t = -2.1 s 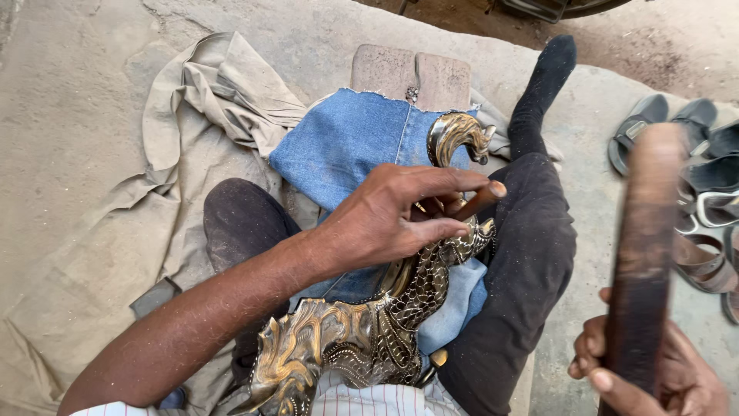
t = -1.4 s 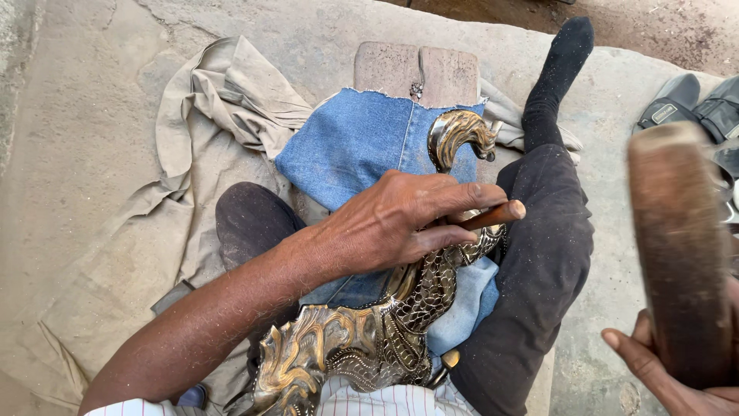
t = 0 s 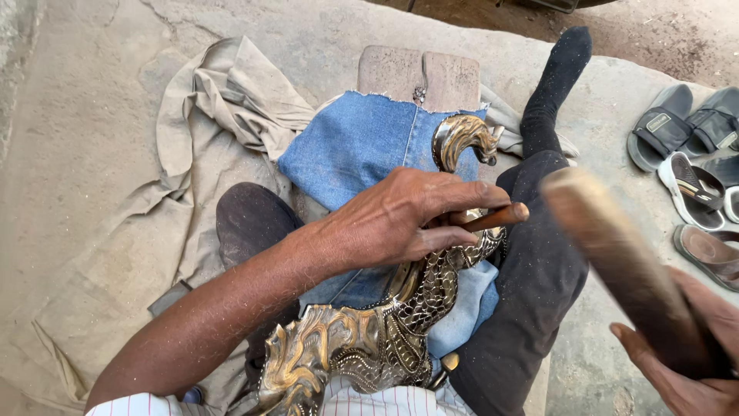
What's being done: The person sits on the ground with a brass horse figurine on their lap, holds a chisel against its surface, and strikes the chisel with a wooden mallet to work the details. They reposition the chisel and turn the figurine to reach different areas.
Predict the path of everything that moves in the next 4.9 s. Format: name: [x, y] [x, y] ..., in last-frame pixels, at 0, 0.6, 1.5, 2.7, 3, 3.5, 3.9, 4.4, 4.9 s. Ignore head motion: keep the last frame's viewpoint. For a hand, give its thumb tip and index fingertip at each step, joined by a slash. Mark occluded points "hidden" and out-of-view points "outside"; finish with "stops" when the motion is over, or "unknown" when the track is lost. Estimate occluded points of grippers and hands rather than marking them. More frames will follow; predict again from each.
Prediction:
wooden mallet: [635, 274] [728, 329] [704, 336] outside [725, 143] [703, 182] [651, 224] [697, 274] outside
wooden-handled chisel: [494, 218] [497, 217] [472, 187] [483, 189] [484, 192] [491, 198] [495, 202] [475, 233] [489, 238]
left hand: [476, 249]/[509, 200] [474, 245]/[508, 190] [465, 222]/[477, 166] [472, 226]/[489, 168] [474, 228]/[500, 170] [476, 230]/[500, 171] [475, 238]/[502, 179] [463, 261]/[488, 216] [473, 265]/[498, 223]
right hand: [621, 329]/[660, 278] [632, 338]/[668, 286] [662, 317]/[667, 295] [678, 262]/[686, 236] [682, 252]/[700, 242] [680, 271]/[693, 267] [683, 280]/[688, 260] [628, 322]/[652, 294] [662, 334]/[684, 308]

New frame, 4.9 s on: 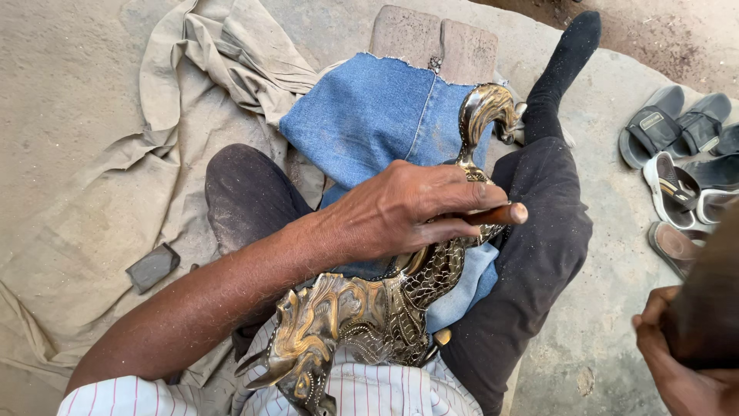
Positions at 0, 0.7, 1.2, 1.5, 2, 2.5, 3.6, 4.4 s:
wooden mallet: [709, 295] [713, 266] [619, 270] [634, 258] [630, 258] [665, 260] [624, 266] [621, 260]
right hand: [634, 318]/[658, 295] [661, 318]/[679, 297] [666, 312]/[681, 292] [665, 306]/[678, 286] [671, 307]/[685, 293] [664, 304]/[679, 286] [674, 296]/[695, 285] [672, 296]/[679, 264]

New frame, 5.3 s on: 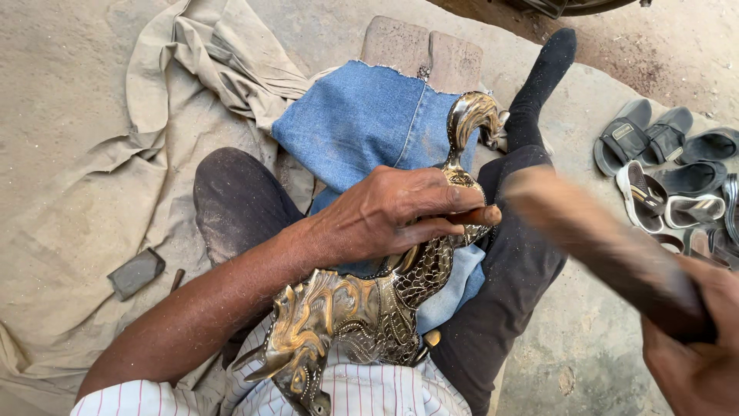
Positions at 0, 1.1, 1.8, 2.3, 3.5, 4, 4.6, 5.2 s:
wooden mallet: [608, 251] [564, 270] [557, 326] [545, 352] [627, 196] [619, 201] [687, 175] [671, 187]
wooden-handled chisel: [473, 216] [449, 223] [271, 171] [428, 168] [502, 158] [503, 155] stops
left hand: [458, 238]/[482, 198] [443, 235]/[465, 208] [283, 183]/[283, 153] [425, 204]/[436, 164] [479, 189]/[513, 137] [481, 189]/[509, 136] [481, 184]/[512, 128] [481, 186]/[507, 130]
right hand: [652, 296]/[671, 285] [632, 312]/[650, 277] [448, 287]/[474, 286] [434, 293]/[460, 295] [597, 270]/[624, 246] [626, 257]/[650, 217] [619, 243]/[645, 230] [620, 239]/[647, 210]

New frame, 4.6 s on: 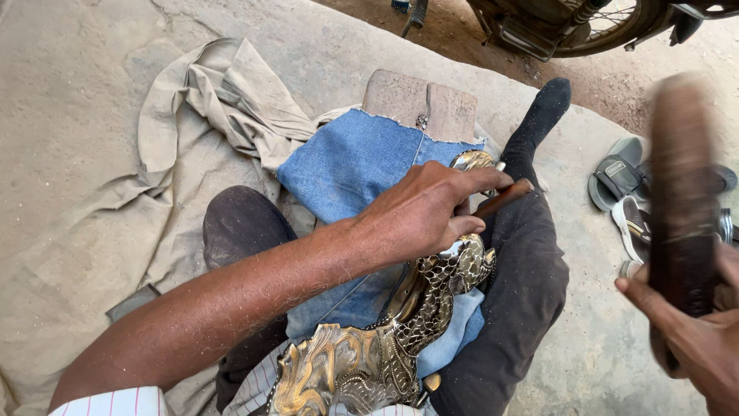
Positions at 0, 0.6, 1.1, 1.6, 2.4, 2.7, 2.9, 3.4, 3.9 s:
wooden mallet: [681, 220] [666, 231] [716, 268] [621, 229] [714, 254] [713, 281] [718, 217] [715, 281] [650, 239]
right hand: [619, 284]/[644, 272] [620, 281]/[644, 252] [656, 260]/[685, 243] [626, 286]/[649, 266] [645, 271]/[667, 275] [649, 286]/[666, 256] [645, 269]/[675, 258] [631, 274]/[670, 250] [618, 315]/[653, 285]

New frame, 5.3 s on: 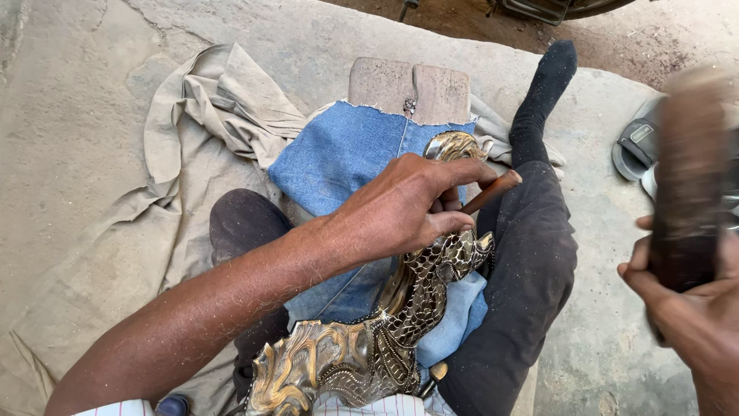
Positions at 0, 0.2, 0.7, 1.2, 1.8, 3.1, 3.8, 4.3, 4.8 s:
wooden mallet: [688, 196] [622, 207] [690, 241] [650, 201] [646, 201] [684, 297] [526, 311] [629, 329] [599, 319]
wooden-handled chisel: [491, 193] [491, 194] [504, 190] [492, 192] [501, 198] [488, 175] [453, 243] [458, 261] [461, 266]
left hand: [470, 231]/[501, 178] [472, 231]/[501, 178] [483, 220]/[508, 168] [478, 228]/[504, 180] [475, 228]/[504, 184] [474, 224]/[494, 166] [446, 274]/[474, 233] [445, 294]/[479, 258] [447, 287]/[475, 250]
right hand: [626, 267]/[645, 232] [623, 277]/[634, 243] [622, 273]/[648, 241] [621, 271]/[638, 251] [616, 275]/[626, 245] [607, 307]/[640, 277] [488, 372]/[488, 320] [539, 396]/[565, 361] [587, 370]/[632, 347]

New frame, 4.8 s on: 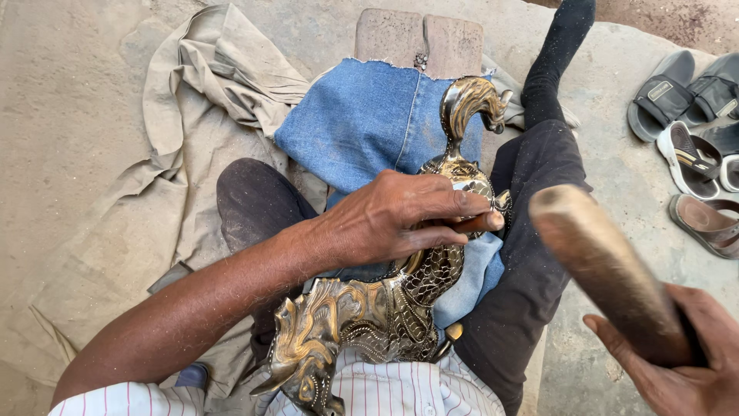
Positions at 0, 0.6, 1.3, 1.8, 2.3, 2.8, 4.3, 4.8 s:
wooden mallet: [612, 277] [710, 249] [673, 245] [736, 274] [726, 229] outside [648, 265] [629, 261]
wooden-handled chisel: [477, 223] [480, 222] [485, 223] [490, 221] [488, 221] [494, 221] [501, 224] [502, 226]
left hand: [463, 246]/[492, 206] [465, 247]/[490, 207] [466, 245]/[496, 204] [470, 245]/[496, 200] [471, 241]/[498, 198] [471, 242]/[502, 201] [478, 242]/[513, 205] [480, 246]/[520, 209]
right hand: [599, 326]/[645, 303] [622, 310]/[655, 289] [627, 295]/[661, 301] [636, 302]/[662, 303] [636, 300]/[664, 306] [638, 297]/[667, 310] [644, 305]/[671, 303] [635, 311]/[668, 292]

